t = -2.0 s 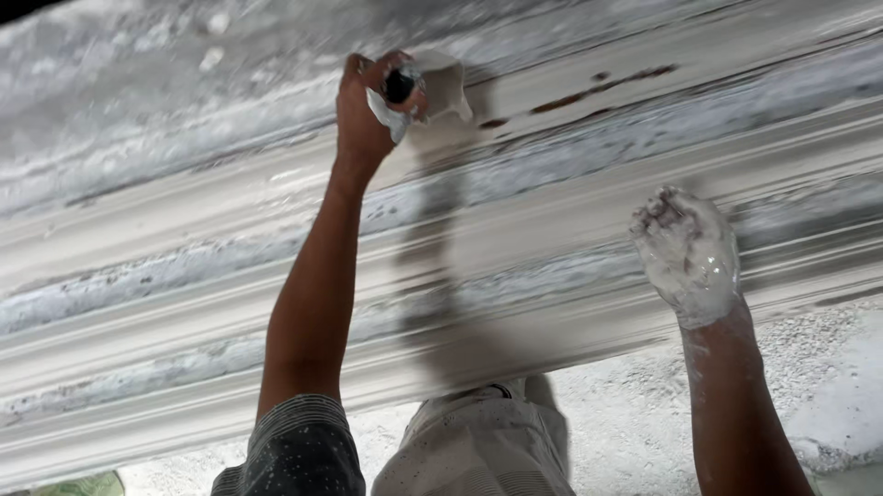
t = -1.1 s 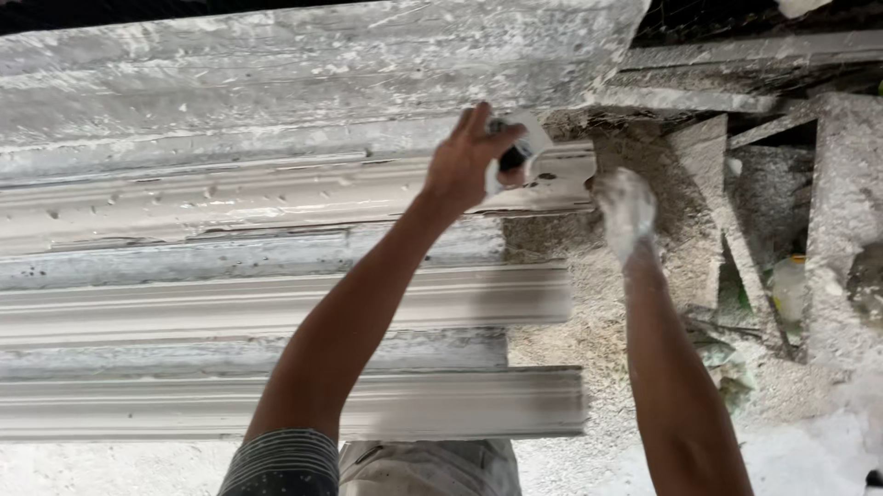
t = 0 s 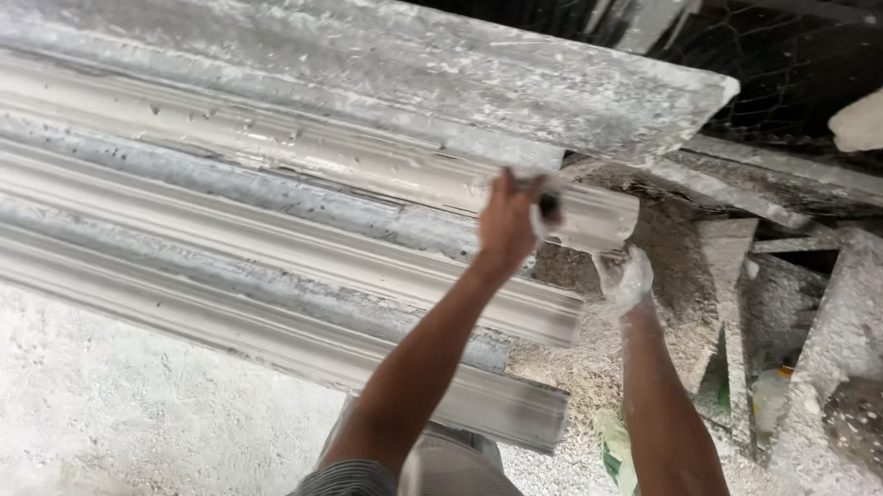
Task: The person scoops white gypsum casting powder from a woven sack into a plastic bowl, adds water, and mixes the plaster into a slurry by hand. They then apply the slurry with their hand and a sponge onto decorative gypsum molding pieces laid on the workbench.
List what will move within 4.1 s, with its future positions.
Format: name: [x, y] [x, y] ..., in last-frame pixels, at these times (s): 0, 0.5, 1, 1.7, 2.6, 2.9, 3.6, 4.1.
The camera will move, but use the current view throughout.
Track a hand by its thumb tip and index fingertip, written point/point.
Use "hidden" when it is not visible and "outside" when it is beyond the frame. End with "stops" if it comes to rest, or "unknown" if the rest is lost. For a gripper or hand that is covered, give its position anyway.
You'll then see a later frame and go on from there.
small plaster-coated scoop with black handle: [548, 203] [438, 170] [198, 103] outside outside outside outside outside
left hand: [558, 214]/[545, 182] [456, 180]/[442, 154] [231, 121]/[201, 89] outside outside outside outside outside
right hand: [635, 236]/[613, 230] [696, 227]/[672, 224] [590, 173]/[568, 174] [207, 74]/[201, 89] outside outside outside outside

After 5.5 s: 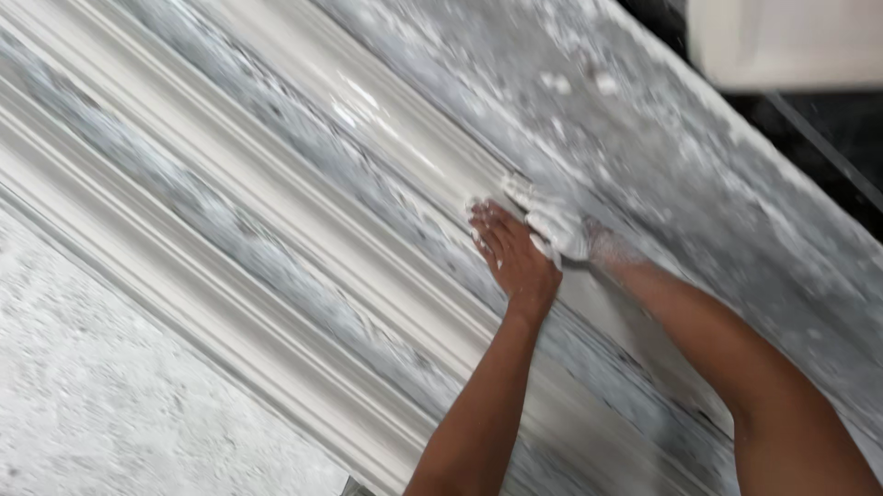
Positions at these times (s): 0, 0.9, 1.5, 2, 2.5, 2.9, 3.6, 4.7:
left hand: [543, 248]/[488, 207] [791, 456]/[752, 427] outside outside outside outside/[820, 485] [537, 385]/[547, 339] [327, 105]/[351, 97]
right hand: [531, 219]/[510, 187] [820, 457]/[793, 425] outside outside [856, 475]/[866, 489] [848, 388]/[835, 411] [690, 207]/[682, 247] [480, 128]/[467, 148]

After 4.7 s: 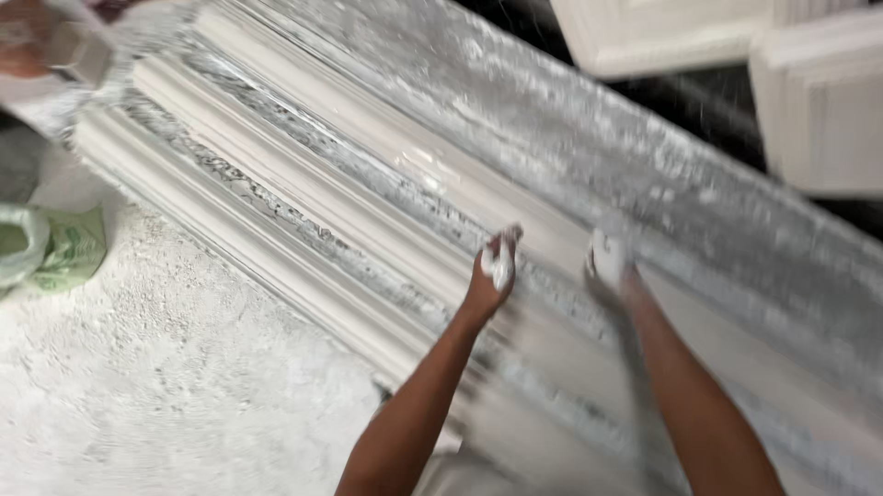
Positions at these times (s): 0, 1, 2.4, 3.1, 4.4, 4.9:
left hand: [510, 241]/[518, 230] [729, 487]/[730, 481] outside outside outside outside
right hand: [596, 229]/[588, 245] outside outside outside outside outside

